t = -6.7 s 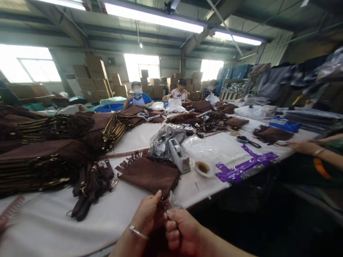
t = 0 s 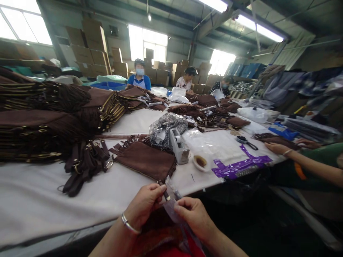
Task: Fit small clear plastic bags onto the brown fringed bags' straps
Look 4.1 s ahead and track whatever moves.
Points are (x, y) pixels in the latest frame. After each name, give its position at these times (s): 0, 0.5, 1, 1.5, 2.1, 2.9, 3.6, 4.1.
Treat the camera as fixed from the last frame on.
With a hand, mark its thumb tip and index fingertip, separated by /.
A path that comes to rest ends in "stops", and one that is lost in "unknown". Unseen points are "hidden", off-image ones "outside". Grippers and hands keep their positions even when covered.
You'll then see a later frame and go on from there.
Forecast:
small clear plastic bag: (170, 207) (174, 218) (175, 218) (168, 216) (157, 209) (159, 197) (154, 191) (153, 193)
left hand: (167, 186)/(163, 195) (169, 189)/(164, 199) (168, 189)/(164, 199) (162, 190)/(161, 201) (154, 196)/(153, 205) (160, 187)/(159, 192) (154, 192)/(157, 197) (151, 197)/(155, 198)
right hand: (174, 208)/(175, 213) (174, 209)/(175, 215) (173, 210)/(175, 217) (166, 202)/(168, 209) (162, 203)/(165, 211) (167, 193)/(162, 191) (159, 190)/(156, 189) (159, 192)/(156, 195)

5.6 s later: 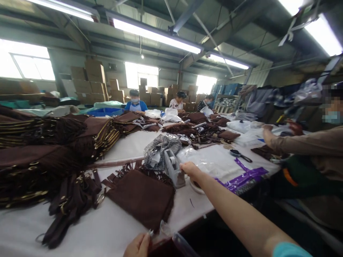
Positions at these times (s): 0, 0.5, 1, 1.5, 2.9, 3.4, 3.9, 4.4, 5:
brown fringed bag with strap: (142, 196) (142, 197) (141, 197) (141, 198) (141, 200) (143, 200) (141, 203) (139, 206) (138, 207)
small clear plastic bag: (151, 233) (151, 233) (150, 233) (148, 241) (147, 243) (148, 246) (144, 250) hidden hidden
right hand: (181, 166)/(182, 171) (183, 175)/(182, 178) (184, 179)/(183, 182) (153, 241)/(157, 252) (157, 247)/(154, 243) (156, 249)/(154, 249) (155, 251)/outside (147, 253)/outside (146, 256)/outside

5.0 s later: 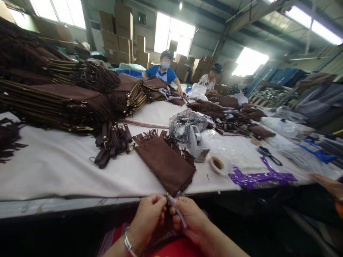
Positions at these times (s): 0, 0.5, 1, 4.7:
left hand: (168, 198)/(166, 207) (167, 201)/(168, 211) (179, 200)/(178, 207) (124, 140)/(125, 131)

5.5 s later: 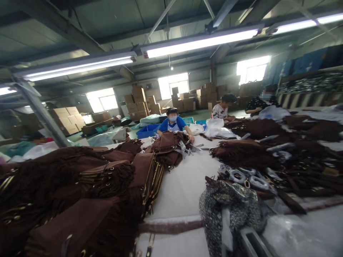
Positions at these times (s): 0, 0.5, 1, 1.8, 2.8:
stack of brown zippered fringed bags: (146, 182) (146, 182) (147, 175) stops

